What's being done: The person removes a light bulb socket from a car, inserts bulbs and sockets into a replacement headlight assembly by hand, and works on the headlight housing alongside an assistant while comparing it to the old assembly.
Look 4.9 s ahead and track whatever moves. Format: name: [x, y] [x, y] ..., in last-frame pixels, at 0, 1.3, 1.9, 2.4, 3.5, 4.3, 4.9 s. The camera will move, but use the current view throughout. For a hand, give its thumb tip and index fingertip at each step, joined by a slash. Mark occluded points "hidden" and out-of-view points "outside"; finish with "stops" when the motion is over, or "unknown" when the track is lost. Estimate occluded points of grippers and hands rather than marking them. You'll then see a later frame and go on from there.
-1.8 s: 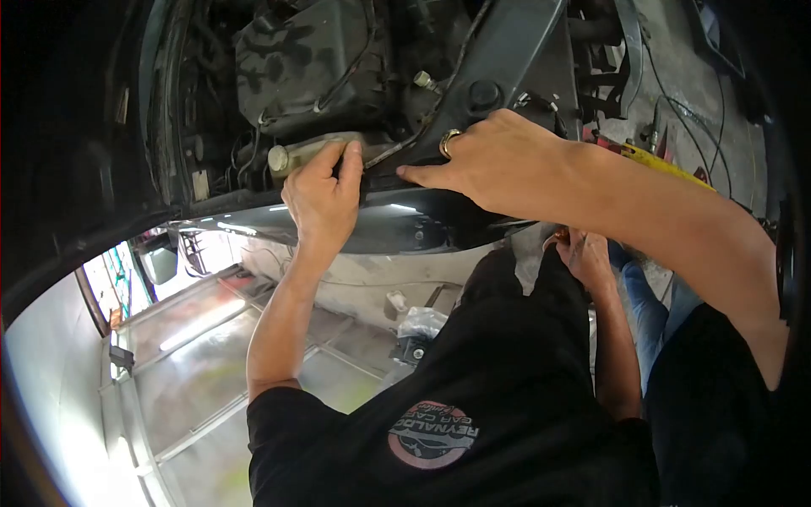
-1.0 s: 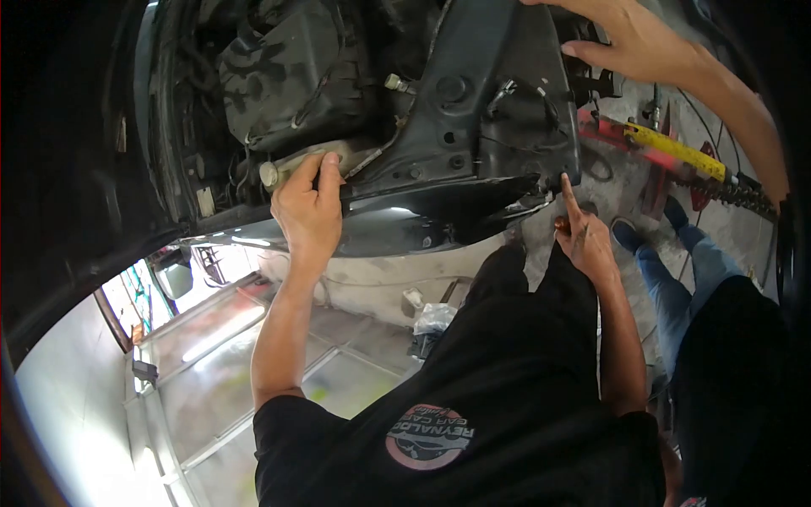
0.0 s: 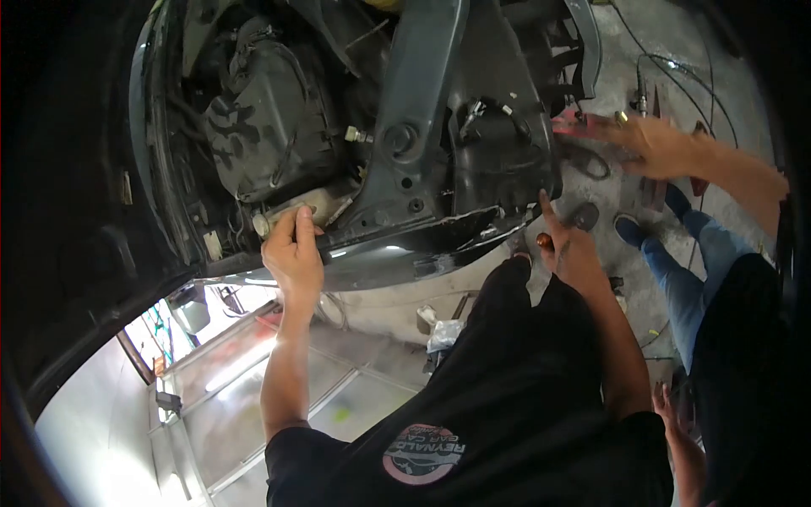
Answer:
amber bulb in grey socket: [544, 241] [549, 231] [545, 231] [546, 234] [454, 267] [539, 222] [564, 240]
left hand: [303, 209]/[310, 212] [298, 208]/[314, 224] [300, 207]/[318, 220] [302, 206]/[316, 220] [299, 210]/[314, 220] [303, 209]/[317, 227] [303, 208]/[316, 220]
right hand: [544, 233]/[541, 192] [542, 236]/[543, 185] [538, 236]/[540, 185] [541, 240]/[544, 190] [466, 280]/[462, 260] [538, 231]/[519, 205] [560, 248]/[549, 228]

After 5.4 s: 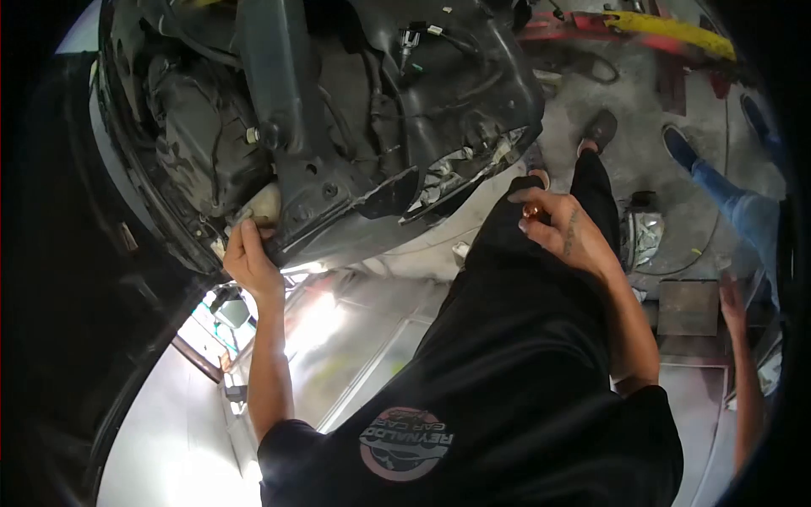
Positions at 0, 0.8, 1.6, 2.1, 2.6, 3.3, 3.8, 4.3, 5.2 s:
amber bulb in grey socket: [532, 212] [528, 253] [527, 343] [494, 374] [496, 354] [460, 326] [474, 319] [468, 308] [469, 303]
left hand: [245, 221]/[264, 221] [281, 259]/[274, 244] [329, 281]/[289, 247] [475, 375]/[506, 365] [495, 350]/[503, 345] [474, 317]/[482, 309] [512, 283]/[511, 275] [530, 294]/[531, 290] [541, 308]/[545, 321]
right hand: [530, 224]/[518, 199] [518, 272]/[531, 238] [521, 356]/[536, 342] [490, 382]/[501, 372] [488, 362]/[499, 355] [457, 329]/[458, 323] [471, 322]/[470, 316] [468, 309]/[466, 305] [470, 301]/[465, 301]

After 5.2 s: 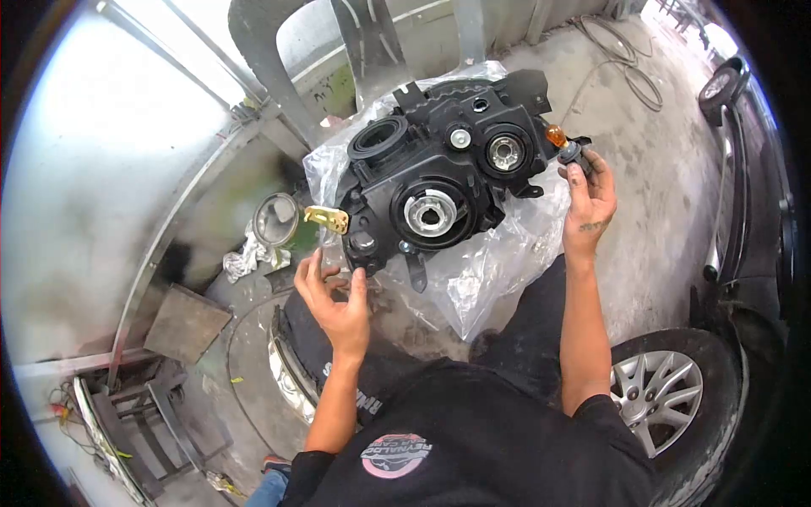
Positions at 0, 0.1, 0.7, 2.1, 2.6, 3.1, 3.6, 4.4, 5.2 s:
amber bulb in grey socket: [568, 150] [559, 142] [547, 132] [529, 172] [375, 260] [372, 257] [371, 255] [371, 252] [396, 259]
left hand: [356, 271]/[317, 249] [365, 273]/[338, 251] [384, 270]/[359, 252] [387, 273]/[353, 243] [383, 275]/[352, 241] [389, 279]/[359, 241] [366, 277]/[354, 262] [379, 279]/[351, 253] [385, 278]/[359, 245]
right hand: [574, 167]/[581, 151] [565, 158]/[571, 143] [551, 146]/[552, 136] [539, 197]/[545, 170] [391, 274]/[382, 254] [387, 268]/[370, 253] [384, 268]/[369, 252] [385, 273]/[372, 255] [411, 274]/[411, 253]

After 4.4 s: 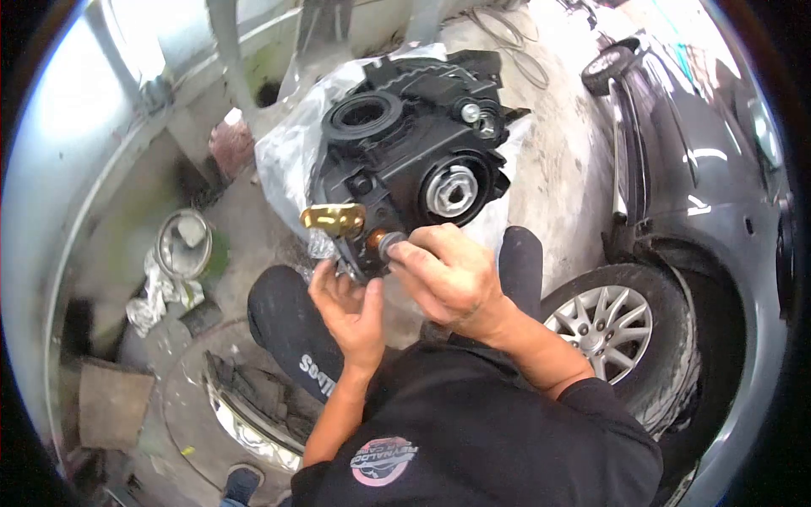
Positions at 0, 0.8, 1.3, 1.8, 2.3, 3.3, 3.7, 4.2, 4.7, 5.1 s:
amber bulb in grey socket: [389, 245] [415, 248] [409, 248] [391, 253] [391, 251] [429, 252] [415, 256] [408, 247] stops
new black headlight assembly with gold bracket: [416, 155] [417, 154] [409, 161] [407, 162] [398, 167] [414, 171] [412, 172] [427, 154] stops
left hand: [373, 281]/[330, 258] [382, 277]/[340, 244] [383, 280]/[345, 247] [384, 280]/[340, 245] [385, 282]/[341, 248] [386, 278]/[336, 244] stops
right hand: [407, 267]/[400, 246] [438, 261]/[433, 237] [430, 261]/[429, 235] [412, 270]/[405, 249] [414, 265]/[405, 243] [450, 268]/[452, 242] [433, 272]/[436, 242] [425, 279]/[421, 247] stops

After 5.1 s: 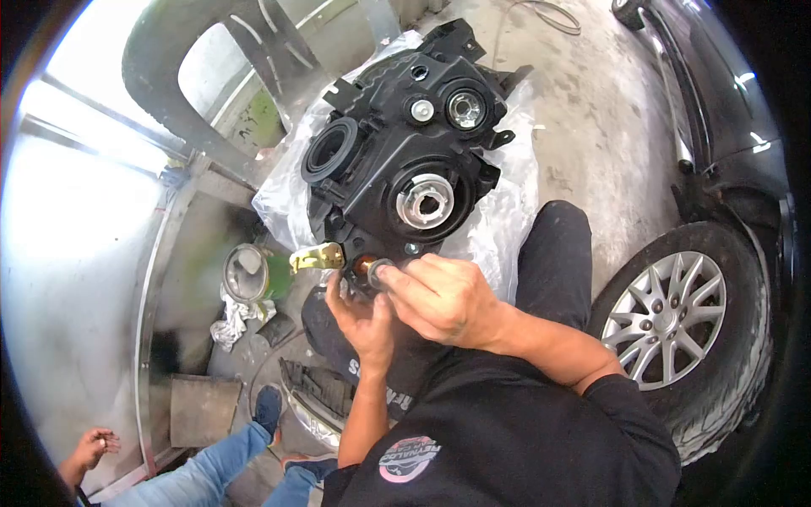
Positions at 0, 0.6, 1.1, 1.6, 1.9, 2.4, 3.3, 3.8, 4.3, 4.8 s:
amber bulb in grey socket: [376, 271] [377, 273] [419, 254] [378, 364] [386, 355] [382, 359] [372, 359] [380, 333] [400, 272] [385, 271]
new black headlight assembly with gold bracket: [405, 158] [377, 189] [372, 210] stops
left hand: [382, 294]/[336, 269] [386, 296]/[342, 266] [350, 411]/[311, 416] [326, 376]/[286, 383] [307, 367]/[275, 373] [290, 383]/[261, 387] [270, 382]/[250, 379] [277, 377]/[250, 374] [300, 350]/[267, 354] [295, 349]/[268, 347]
right hand: [401, 300]/[387, 268] [403, 282]/[380, 265] [452, 267]/[440, 243] [406, 366]/[374, 359] [411, 358]/[386, 348] [404, 358]/[383, 348] [393, 358]/[374, 349] [403, 341]/[389, 320] [424, 288]/[416, 262] [406, 284]/[395, 264]

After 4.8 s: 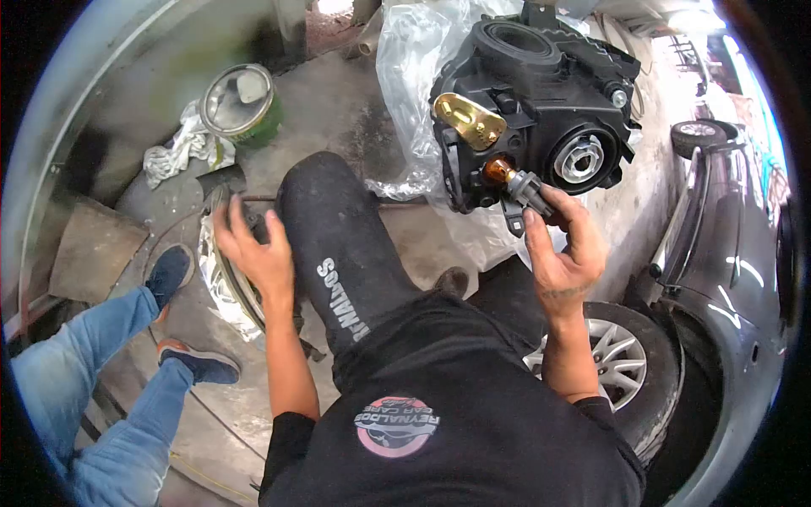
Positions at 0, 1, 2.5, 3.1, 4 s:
amber bulb in grey socket: [520, 186] [523, 190] [530, 207] [502, 182] [505, 178]
new black headlight assembly with gold bracket: [542, 112] [542, 112] [541, 127] [536, 107] [560, 120]
left hand: [269, 214]/[237, 196] [480, 211]/[486, 169] [471, 198]/[469, 162] [462, 203]/[469, 167] [486, 202]/[498, 175]
right hand: [531, 212]/[546, 188] [554, 199]/[533, 211] [527, 236]/[553, 210] [498, 215]/[524, 192] [507, 240]/[529, 193]

